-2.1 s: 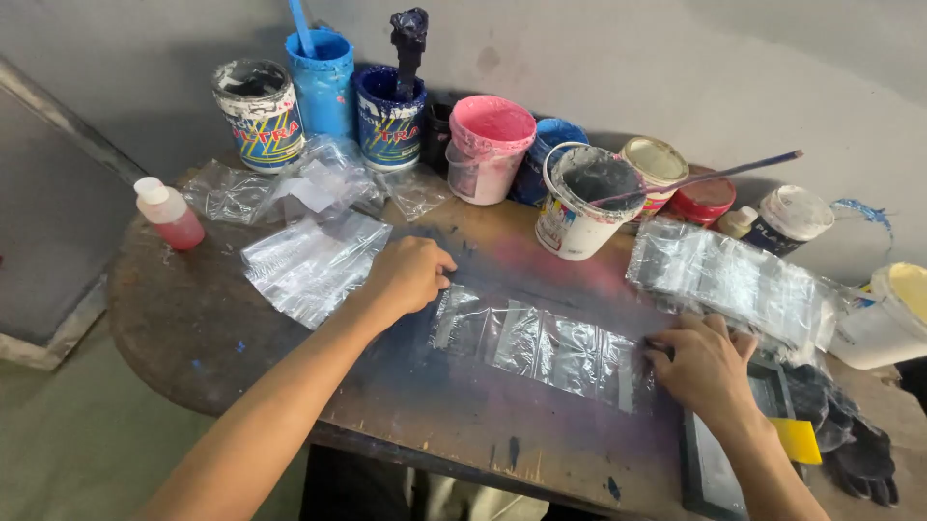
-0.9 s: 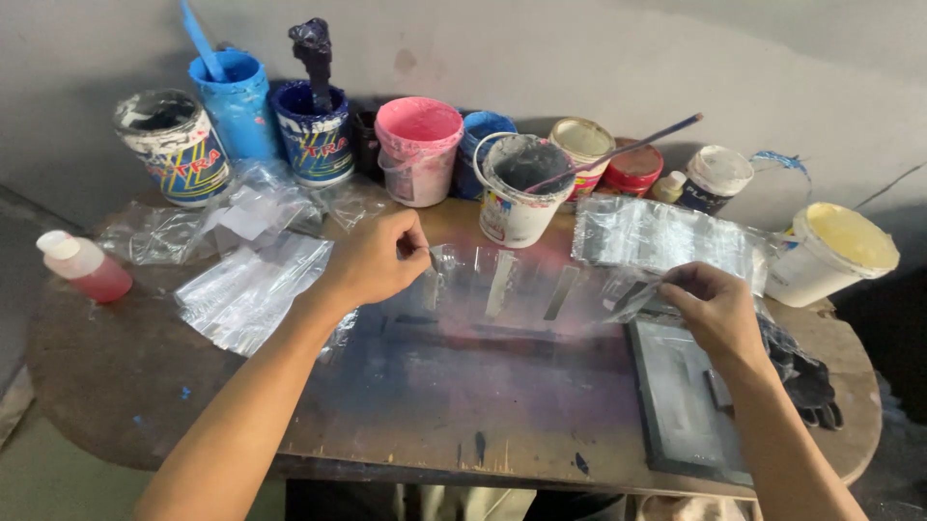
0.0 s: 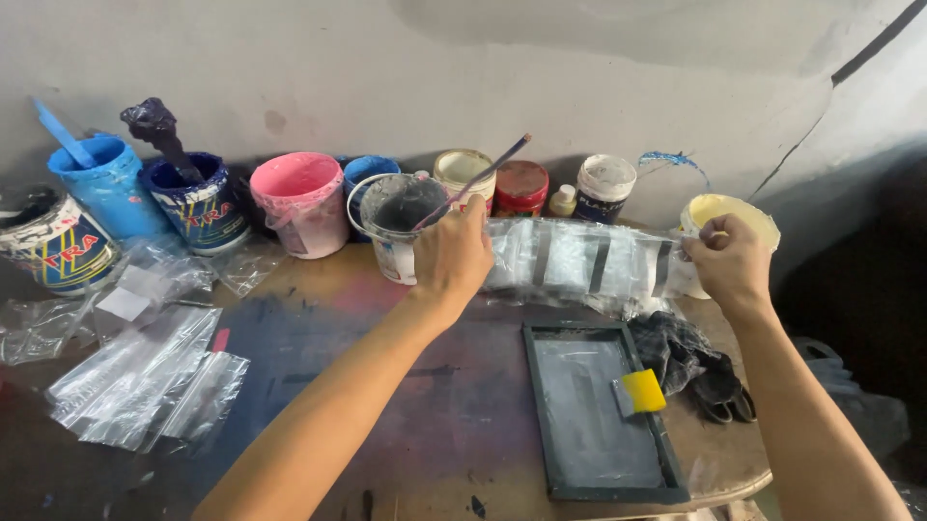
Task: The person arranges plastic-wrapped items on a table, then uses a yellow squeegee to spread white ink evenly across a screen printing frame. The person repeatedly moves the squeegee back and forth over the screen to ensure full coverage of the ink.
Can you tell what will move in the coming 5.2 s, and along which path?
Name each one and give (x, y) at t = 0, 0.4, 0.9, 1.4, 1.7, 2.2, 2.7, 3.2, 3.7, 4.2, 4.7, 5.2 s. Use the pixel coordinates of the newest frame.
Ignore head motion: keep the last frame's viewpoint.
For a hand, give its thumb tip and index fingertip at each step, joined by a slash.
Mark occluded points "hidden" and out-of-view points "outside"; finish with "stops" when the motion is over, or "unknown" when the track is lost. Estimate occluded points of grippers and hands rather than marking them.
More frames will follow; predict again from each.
clear plastic bag strip with grey printed bars: (577, 260) (594, 249) (578, 253) (567, 257) (568, 256) (589, 256) (586, 259) (588, 260) (595, 257) (600, 248) (595, 245) (582, 251)
left hand: (474, 233)/(475, 223) (483, 229)/(489, 216) (478, 232)/(484, 214) (474, 244)/(483, 241) (483, 256)/(498, 255) (510, 249)/(510, 245) (493, 251)/(507, 252) (506, 247)/(509, 246) (517, 240)/(514, 237) (533, 225)/(519, 229) (538, 217)/(525, 209) (514, 213)/(519, 209)
right hand: (687, 241)/(701, 242) (672, 239)/(678, 229) (666, 231)/(681, 223) (682, 262)/(666, 239) (678, 281)/(660, 268) (668, 274)/(669, 268) (674, 266)/(672, 268) (676, 272)/(678, 272) (685, 262)/(684, 266) (682, 241)/(675, 248) (674, 239)/(673, 249) (672, 239)/(683, 242)

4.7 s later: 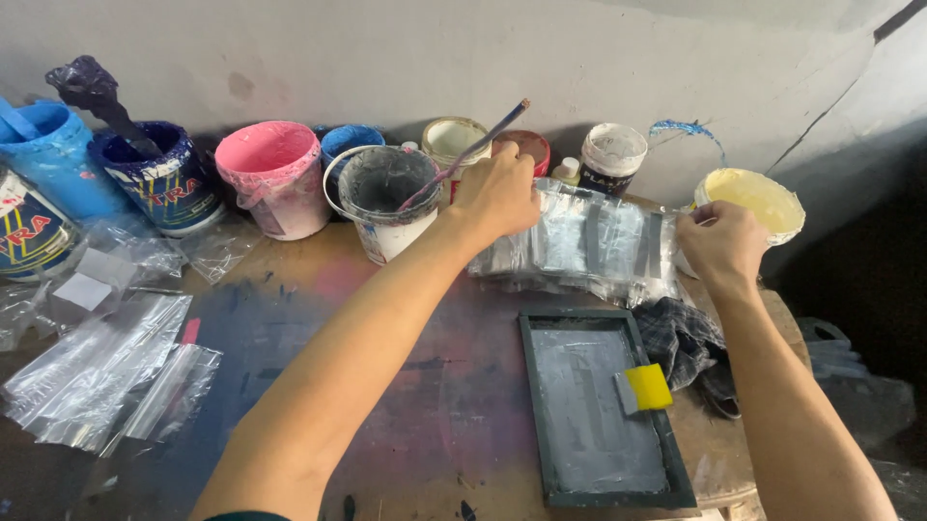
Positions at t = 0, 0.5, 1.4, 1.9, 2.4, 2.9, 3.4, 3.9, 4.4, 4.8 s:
plain clear plastic bag strip: hidden hidden (103, 364) (116, 363) (126, 360) (202, 345) (238, 365) (332, 382) (369, 390) (386, 390)
left hand: (534, 195)/(520, 186) (507, 190)/(513, 187) (125, 379)/(88, 368) (118, 400)/(95, 403) (127, 401)/(94, 390) (140, 388)/(61, 372) (146, 392)/(98, 347) (188, 385)/(114, 355) (351, 433)/(309, 385) (353, 433)/(321, 382)
right hand: (685, 220)/(683, 230) (684, 220)/(695, 223) (190, 343)/(217, 335) (158, 354)/(173, 349) (166, 357)/(183, 352) (286, 343)/(290, 354) (315, 390)/(328, 347) (407, 414)/(411, 403) (428, 432)/(446, 383) (445, 426)/(466, 386)

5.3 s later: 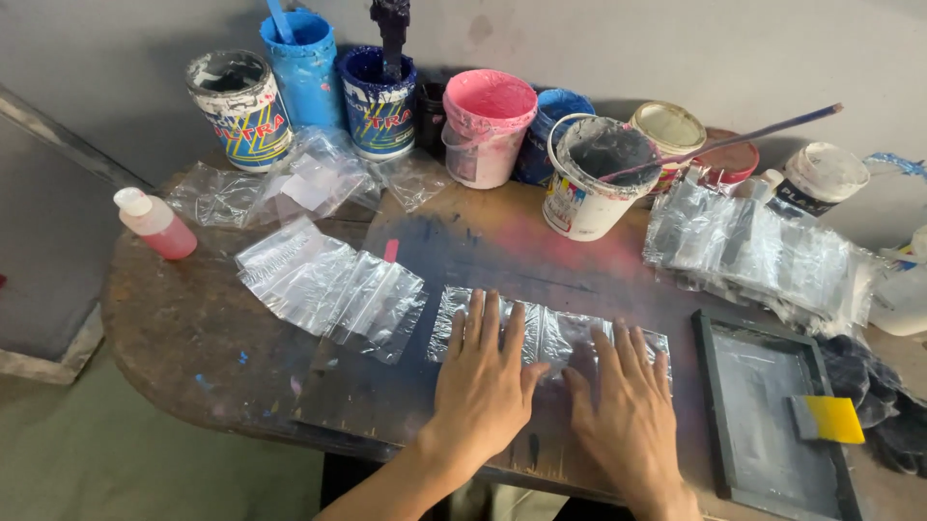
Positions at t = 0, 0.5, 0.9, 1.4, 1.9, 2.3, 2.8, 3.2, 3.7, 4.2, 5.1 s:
small dark screen printing frame: (772, 412) (772, 412) (772, 412) (772, 412) (772, 412) (772, 412) (771, 416) (692, 376) (652, 366) stops
left hand: (546, 362)/(518, 305) (526, 353)/(485, 291) (524, 353)/(487, 292) (519, 357)/(482, 297) (522, 349)/(488, 290) (680, 415)/(658, 376) (738, 430)/(709, 419) (649, 389)/(623, 345) (609, 379)/(588, 342) (607, 379)/(585, 343) (609, 379)/(583, 333)
right hand: (570, 376)/(595, 329) (575, 377)/(615, 327) (580, 372)/(630, 331) (590, 371)/(639, 331) (598, 370)/(661, 332) (851, 425)/(840, 413) (844, 478)/(843, 463) (755, 437)/(761, 431) (714, 419)/(722, 412) (711, 415)/(716, 407) (715, 412)/(718, 404)

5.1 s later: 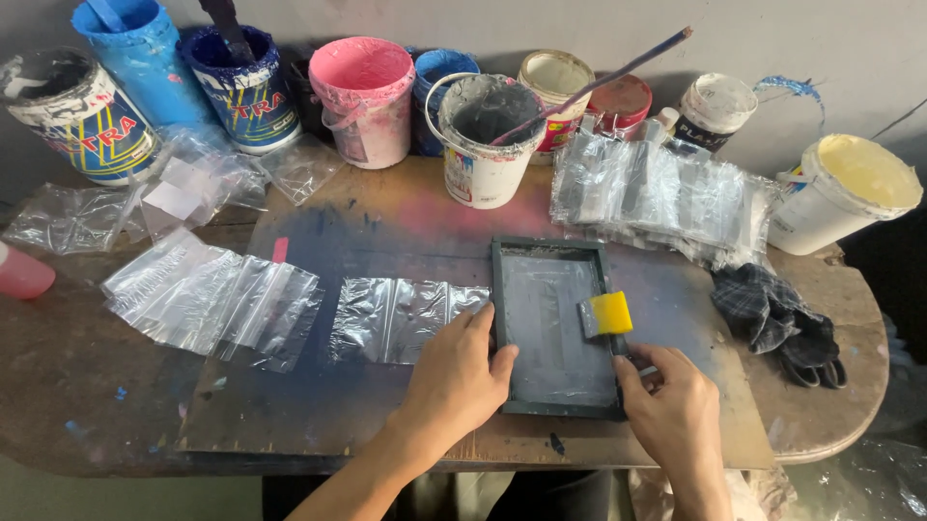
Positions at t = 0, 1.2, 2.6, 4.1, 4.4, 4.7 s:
yellow squeegee: (605, 314) (569, 285) (568, 372) (557, 262) (540, 280) (555, 368)
left hand: (511, 348)/(487, 305) (503, 360)/(494, 281) stops
right hand: (621, 362)/(626, 353) (574, 278)/(580, 275) (585, 370)/(564, 371) (554, 261)/(559, 256) (539, 277)/(539, 283) (562, 365)/(552, 375)

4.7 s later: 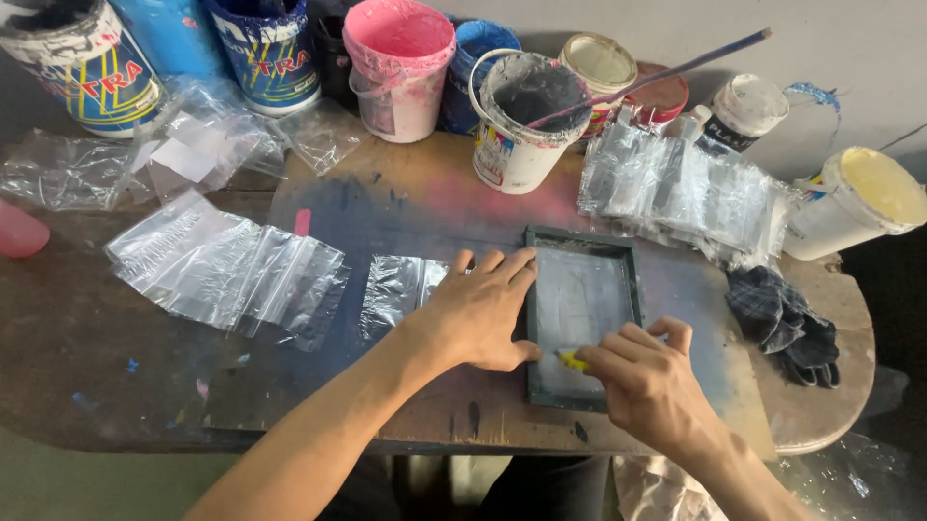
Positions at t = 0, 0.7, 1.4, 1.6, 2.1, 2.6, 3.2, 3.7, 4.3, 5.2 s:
yellow squeegee: (574, 359) (586, 258) (598, 340) (600, 276) (576, 335) (595, 316) (572, 336) (579, 297) (578, 369) (572, 348)
right hand: (591, 359)/(581, 368) (608, 263)/(595, 263) (611, 352)/(603, 338) (611, 282)/(609, 274) (586, 339)/(581, 342) (612, 328)/(604, 312) (584, 343)/(577, 339) (595, 300)/(590, 301) (593, 378)/(586, 380) (592, 352)/(578, 356)

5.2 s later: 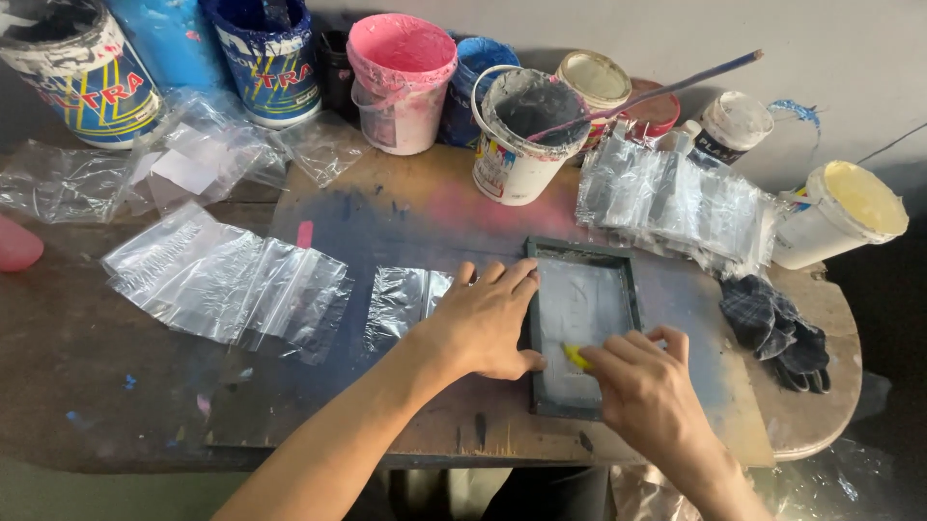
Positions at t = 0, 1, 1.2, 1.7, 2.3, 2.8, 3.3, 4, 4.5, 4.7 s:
yellow squeegee: (577, 356) (579, 375) (580, 378) (595, 290) (604, 355) (572, 331) (582, 295) (574, 385) (585, 260) (576, 292)
right hand: (596, 360)/(583, 364) (615, 380)/(585, 381) (599, 384)/(587, 381) (606, 300)/(600, 295) (613, 370)/(612, 354) (587, 339)/(576, 334) (597, 299)/(595, 299) (590, 386)/(583, 392) (595, 264)/(591, 263) (591, 291)/(584, 297)

